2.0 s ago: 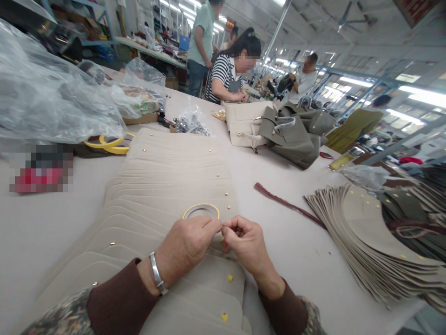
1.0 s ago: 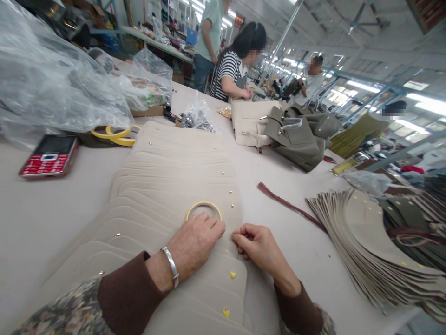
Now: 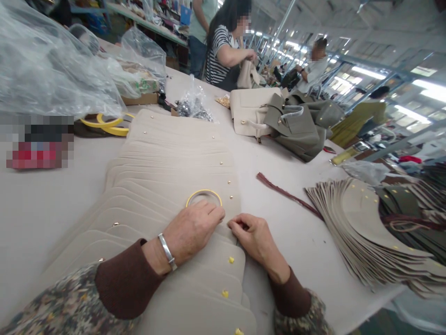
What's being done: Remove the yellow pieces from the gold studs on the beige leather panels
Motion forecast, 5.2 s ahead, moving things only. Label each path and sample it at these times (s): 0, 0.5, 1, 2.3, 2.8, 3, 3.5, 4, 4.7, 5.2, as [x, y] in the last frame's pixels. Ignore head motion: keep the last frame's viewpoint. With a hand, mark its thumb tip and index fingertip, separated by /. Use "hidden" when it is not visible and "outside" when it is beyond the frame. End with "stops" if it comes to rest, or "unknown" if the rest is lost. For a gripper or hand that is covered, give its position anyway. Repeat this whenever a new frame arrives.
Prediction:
yellow tape roll: [204, 205] [208, 206] [209, 204] [203, 203] [186, 182] [188, 185] [201, 192] [206, 201] [202, 196] [199, 201]
left hand: [219, 220]/[218, 225] [221, 218]/[229, 203] [222, 217]/[223, 221] [213, 220]/[216, 223] [200, 196]/[202, 199] [199, 198]/[203, 201] [215, 207]/[221, 200] [220, 217]/[224, 208] [217, 212]/[217, 217] [210, 215]/[212, 220]
right hand: [233, 224]/[230, 230] [237, 223]/[231, 218] [235, 218]/[227, 221] [236, 209]/[233, 211] [232, 209]/[229, 212] [235, 220]/[231, 220] [239, 213]/[235, 208] [231, 216]/[223, 218] [234, 195]/[233, 199] [237, 211]/[240, 219]

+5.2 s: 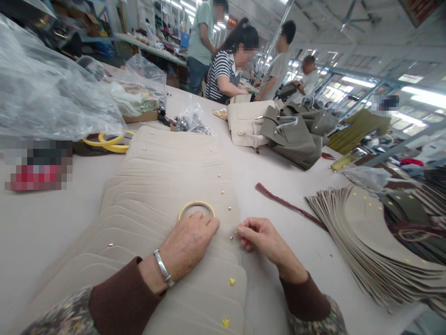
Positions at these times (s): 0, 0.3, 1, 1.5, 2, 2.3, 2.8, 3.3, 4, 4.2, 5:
yellow tape roll: [197, 216] [197, 217] [197, 217] [197, 221] [208, 214] [216, 211] [208, 210] [200, 208] [199, 209] [199, 208] [193, 196]
left hand: [209, 231]/[211, 236] [207, 232]/[211, 236] [211, 231]/[211, 236] [207, 231]/[211, 237] [216, 226]/[223, 230] [228, 222]/[239, 208] [222, 222]/[222, 228] [212, 225]/[214, 230] [207, 225]/[213, 230] [207, 224]/[213, 229] [207, 213]/[212, 211]
right hand: [236, 226]/[239, 234] [236, 240]/[235, 249] [240, 237]/[239, 233] [231, 238]/[227, 245] [230, 236]/[227, 248] [239, 222]/[231, 217] [235, 225]/[227, 227] [234, 215]/[233, 221] [233, 217]/[232, 215] [233, 221]/[229, 223] [229, 238]/[225, 240]

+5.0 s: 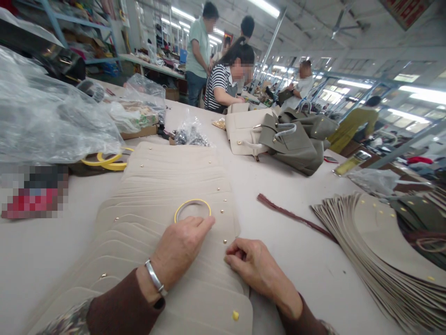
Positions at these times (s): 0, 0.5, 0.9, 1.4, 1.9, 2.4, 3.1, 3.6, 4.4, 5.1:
yellow tape roll: [192, 214] [206, 227] [202, 229] [198, 225] [198, 227] [198, 227] [202, 226] [197, 221] [196, 221] [187, 206]
left hand: [207, 232]/[212, 229] [220, 247]/[223, 242] [215, 245]/[216, 254] [208, 244]/[211, 249] [208, 243]/[212, 248] [210, 243]/[213, 249] [215, 239]/[222, 226] [211, 232]/[211, 241] [206, 239]/[212, 241] [198, 219]/[202, 222]
right hand: [231, 258]/[228, 260] [229, 245]/[222, 246] [229, 240]/[226, 245] [228, 241]/[227, 246] [229, 242]/[226, 236] [228, 242]/[224, 245] [226, 238]/[218, 238] [222, 232]/[219, 236] [225, 218]/[222, 223] [224, 219]/[221, 222]

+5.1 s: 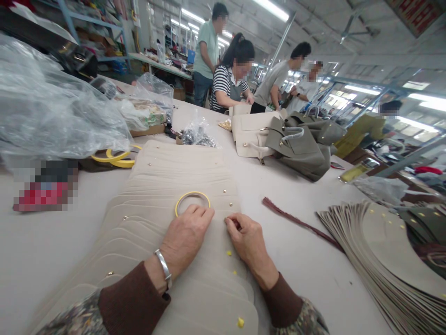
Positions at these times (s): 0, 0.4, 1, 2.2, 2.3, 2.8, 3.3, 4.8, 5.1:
yellow tape roll: [192, 207] [197, 208] [208, 222] [204, 220] [203, 220] [204, 220] [208, 221] [200, 218] [199, 218]
left hand: [204, 220]/[207, 224] [209, 223]/[214, 224] [221, 238]/[222, 239] [217, 236]/[217, 241] [217, 236]/[217, 242] [218, 236]/[217, 242] [221, 234]/[229, 220] [210, 235]/[216, 239] [206, 234]/[213, 239]
right hand: [229, 221]/[226, 224] [234, 241]/[230, 244] [234, 237]/[226, 241] [237, 234]/[234, 233] [238, 234]/[237, 230] [235, 230]/[232, 236] [237, 236]/[232, 236] [234, 223]/[232, 226] [237, 225]/[235, 228]

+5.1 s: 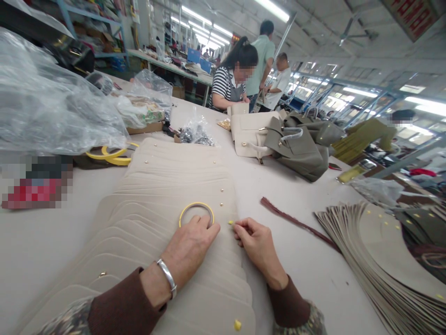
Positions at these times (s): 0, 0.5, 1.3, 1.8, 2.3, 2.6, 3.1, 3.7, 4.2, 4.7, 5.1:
yellow tape roll: [197, 218] [199, 213] [201, 221] [192, 209] [194, 225] [194, 225] [194, 226] [197, 221] [203, 225] [199, 221] [196, 220]
left hand: [204, 234]/[211, 239] [211, 229]/[216, 228] [212, 234]/[213, 241] [205, 225]/[206, 231] [208, 240]/[208, 246] [206, 244]/[208, 250] [207, 244]/[208, 248] [210, 239]/[211, 244] [216, 240]/[224, 229] [212, 237]/[214, 244] [207, 237]/[211, 241]
right hand: [235, 225]/[233, 228] [228, 234]/[226, 241] [227, 236]/[221, 239] [231, 223]/[231, 228] [230, 235]/[231, 240] [229, 253]/[227, 259] [227, 248]/[224, 244] [225, 249]/[222, 257] [228, 239]/[221, 237] [226, 233]/[223, 237] [227, 228]/[226, 234]

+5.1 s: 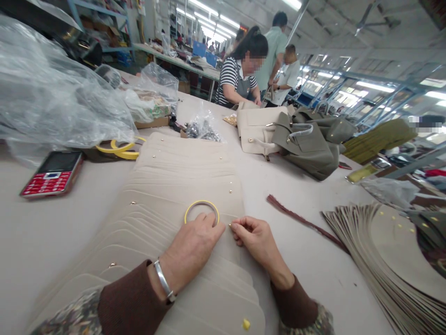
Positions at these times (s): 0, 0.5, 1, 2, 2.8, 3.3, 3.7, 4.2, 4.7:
yellow tape roll: [202, 216] [199, 217] [201, 212] [208, 215] [205, 211] [204, 214] [207, 213] [210, 216] [207, 208]
left hand: [213, 232]/[217, 236] [212, 234]/[216, 238] [213, 229]/[218, 232] [219, 229]/[221, 237] [217, 231]/[219, 232] [214, 232]/[217, 235] [218, 227]/[226, 224] [223, 233]/[228, 226] [221, 223]/[223, 229]
right hand: [233, 224]/[232, 230] [234, 226]/[233, 224] [232, 225]/[228, 229] [232, 229]/[229, 233] [236, 226]/[232, 231] [236, 226]/[231, 228] [234, 233]/[233, 244] [233, 231]/[226, 233] [229, 221]/[229, 225]

